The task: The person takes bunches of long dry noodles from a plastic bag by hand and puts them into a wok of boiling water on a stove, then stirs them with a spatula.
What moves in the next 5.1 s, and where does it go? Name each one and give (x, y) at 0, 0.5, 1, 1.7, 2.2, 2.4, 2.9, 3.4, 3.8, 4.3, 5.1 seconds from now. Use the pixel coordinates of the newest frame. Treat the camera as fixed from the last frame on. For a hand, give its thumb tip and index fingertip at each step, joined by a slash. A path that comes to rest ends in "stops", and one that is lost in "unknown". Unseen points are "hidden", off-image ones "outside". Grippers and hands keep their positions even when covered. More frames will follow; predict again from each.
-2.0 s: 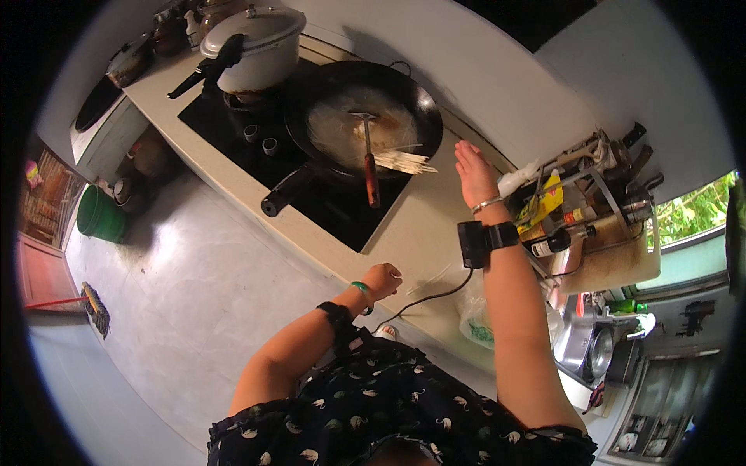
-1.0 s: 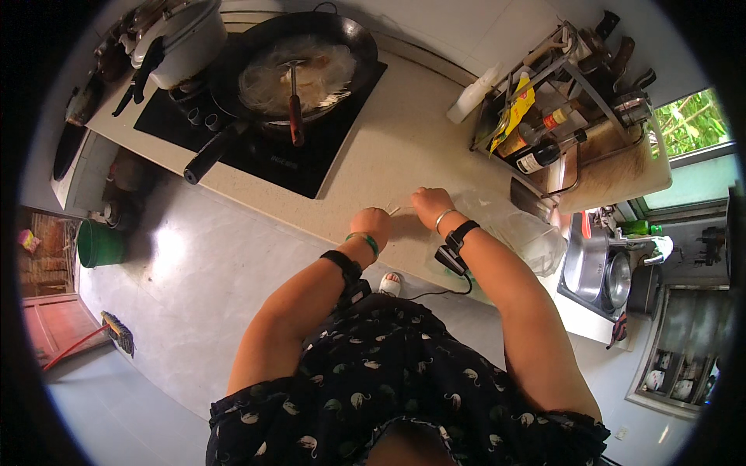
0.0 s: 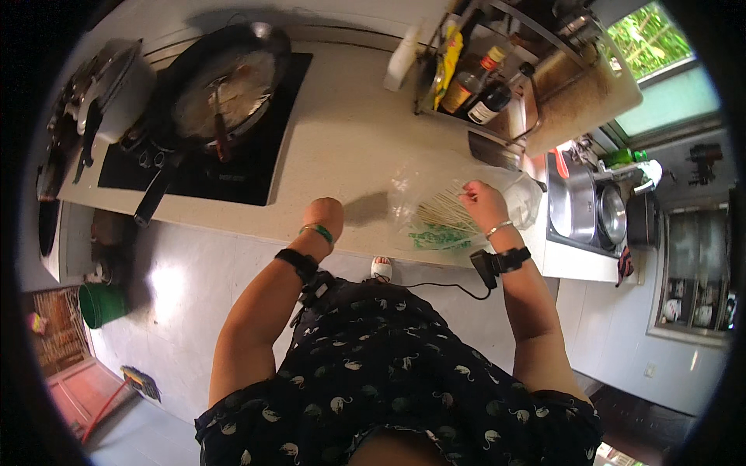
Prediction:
clear plastic bag with green print: (449, 207) (449, 207) (479, 222) (502, 217) (501, 212) (502, 212) (502, 212) (493, 210) (495, 209) (491, 210) (485, 213)
bunch of long dry noodles: hidden hidden hidden hidden hidden hidden hidden hidden (471, 202) (505, 188) (497, 192)
left hand: (334, 215)/(330, 218) (435, 216)/(428, 216) (421, 258)/(431, 223) (423, 243)/(422, 251) (422, 247)/(422, 256) (424, 243)/(426, 251) (427, 237)/(429, 245) (422, 233)/(423, 239) (433, 238)/(435, 246) (437, 240)/(437, 245) (435, 258)/(443, 255)
right hand: (467, 193)/(471, 190) (478, 232)/(477, 226) (480, 258)/(484, 256) (445, 223)/(442, 221) (443, 219)/(442, 207) (458, 204)/(457, 200) (441, 214)/(442, 207) (452, 216)/(450, 210) (470, 205)/(476, 205) (496, 188)/(488, 192) (490, 184)/(482, 192)

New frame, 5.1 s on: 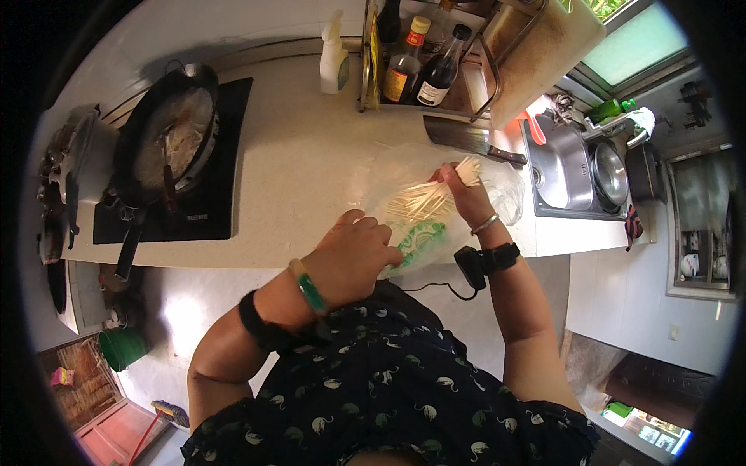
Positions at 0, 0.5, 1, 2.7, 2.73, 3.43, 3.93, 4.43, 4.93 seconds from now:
clear plastic bag with green print: (429, 207) (417, 199) (417, 199) (417, 199) (417, 199) (417, 199) (417, 199) (417, 199) (446, 212)
bunch of long dry noodles: (457, 176) (470, 194) (469, 210) (435, 103) (408, 97) (206, 132) (199, 139) (199, 139) hidden
left hand: (380, 268)/(390, 262) (348, 159)/(348, 159) (370, 152)/(373, 146) (306, 202)/(301, 198) (293, 208)/(289, 204) (192, 281)/(194, 279) (231, 255)/(231, 251) (385, 204)/(362, 185) (367, 213)/(363, 181)
right hand: (443, 169)/(438, 180) (455, 183)/(447, 190) (459, 192)/(453, 196) (477, 72)/(461, 76) (450, 61)/(435, 67) (211, 80)/(214, 84) (193, 70)/(205, 76) (440, 187)/(435, 187) (418, 232)/(414, 228)

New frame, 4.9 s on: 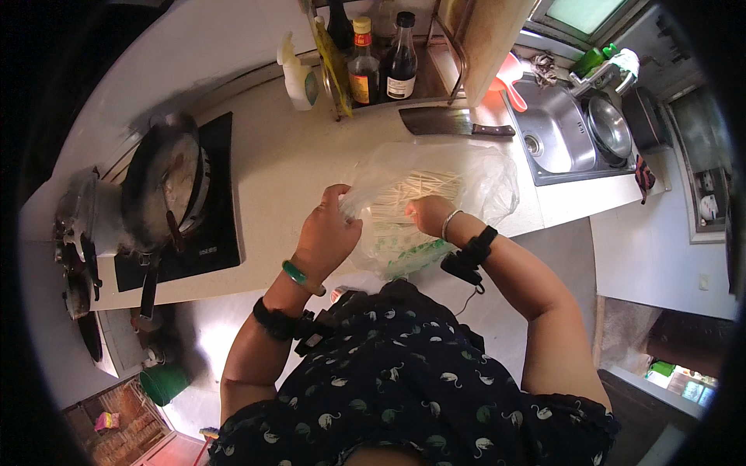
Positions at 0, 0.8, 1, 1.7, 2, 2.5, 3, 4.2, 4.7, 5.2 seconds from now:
clear plastic bag with green print: (425, 204) (408, 209) (404, 205) (410, 202) (407, 200) (406, 198) (413, 207) (416, 203) stops
bunch of long dry noodles: hidden hidden hidden hidden hidden hidden (432, 192) (450, 189) (449, 191) (463, 208)
left hand: (353, 219)/(343, 189) (339, 219)/(328, 189) (337, 215)/(326, 183) (346, 208)/(338, 176) (346, 208)/(337, 177) (345, 203)/(337, 172) (342, 210)/(335, 181) (348, 205)/(338, 187) (350, 184)/(339, 163) (392, 140)/(380, 143)
right hand: (416, 226)/(412, 223) (410, 213)/(409, 204) (417, 201)/(416, 194) (416, 199)/(420, 196) (415, 201)/(418, 197) (418, 194)/(416, 189) (429, 210)/(425, 203) (427, 193)/(436, 194) (435, 192)/(440, 194) (444, 204)/(448, 205)

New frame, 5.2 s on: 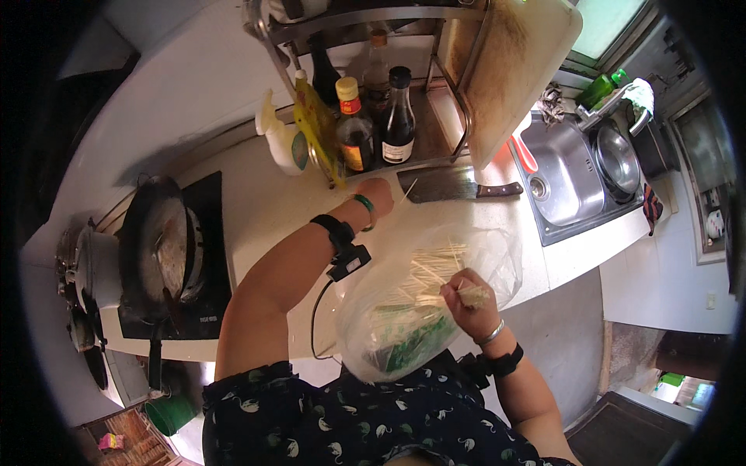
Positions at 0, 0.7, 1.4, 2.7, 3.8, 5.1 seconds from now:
bunch of long dry noodles: (466, 294) (462, 295) (458, 289) (469, 259) (471, 281) (456, 276)
left hand: (393, 203)/(380, 205) (347, 223)/(339, 226) (334, 250)/(334, 247) (367, 305)/(361, 295) (269, 304)/(283, 304) (350, 324)/(347, 290)
right hand: (447, 289)/(451, 290) (437, 287)/(444, 287) (435, 287)/(443, 286) (448, 262)/(453, 264) (496, 224)/(476, 259) (441, 280)/(443, 277)

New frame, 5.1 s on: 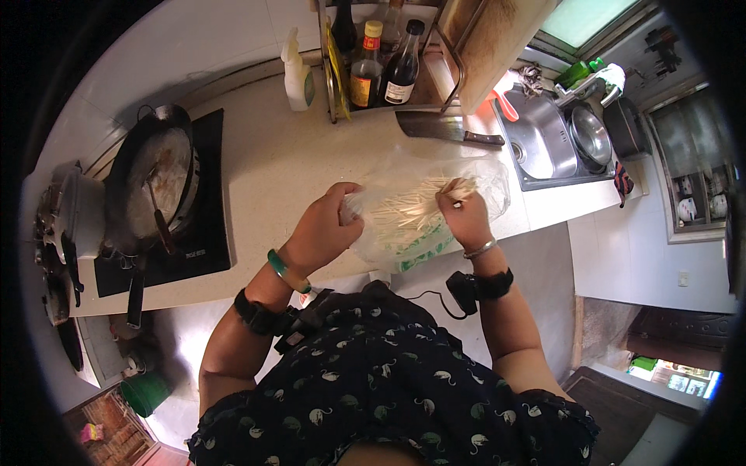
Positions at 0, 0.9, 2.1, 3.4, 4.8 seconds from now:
bunch of long dry noodles: (452, 195) (466, 192) (365, 115) (190, 173) hidden
left hand: (360, 224)/(357, 194) (353, 221)/(353, 192) (287, 204)/(292, 194) (213, 277)/(224, 274) (361, 210)/(357, 188)
right hand: (439, 197)/(440, 196) (474, 180)/(465, 187) (427, 65)/(418, 73) (179, 143)/(191, 148) (410, 202)/(407, 194)

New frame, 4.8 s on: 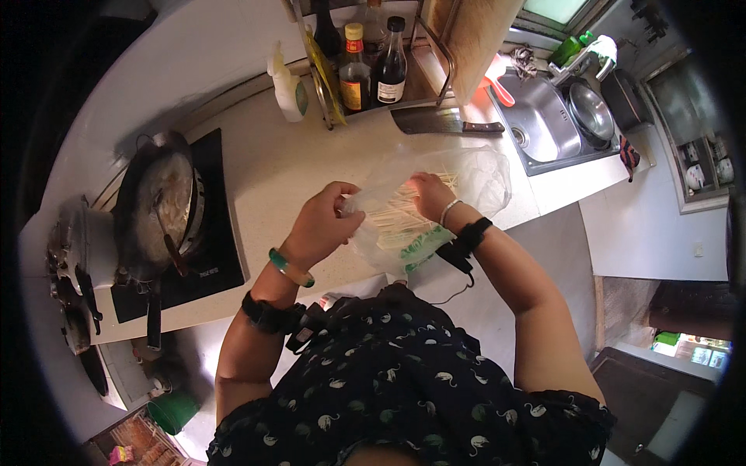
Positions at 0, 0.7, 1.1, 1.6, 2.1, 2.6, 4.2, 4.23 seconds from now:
bunch of long dry noodles: hidden hidden (430, 191) (456, 171) (443, 180) (444, 175) (462, 147) (462, 146)
left hand: (362, 215)/(356, 193) (351, 213)/(346, 192) (349, 213)/(344, 192) (339, 200)/(336, 185) (340, 201)/(338, 186) (342, 199)/(339, 184) (437, 185)/(435, 201) (435, 184)/(433, 200)
right hand: (414, 199)/(411, 192) (420, 209)/(417, 207) (439, 196)/(435, 193) (443, 186)/(440, 181) (430, 186)/(429, 183) (432, 182)/(433, 181) (460, 148)/(451, 149) (460, 148)/(451, 149)

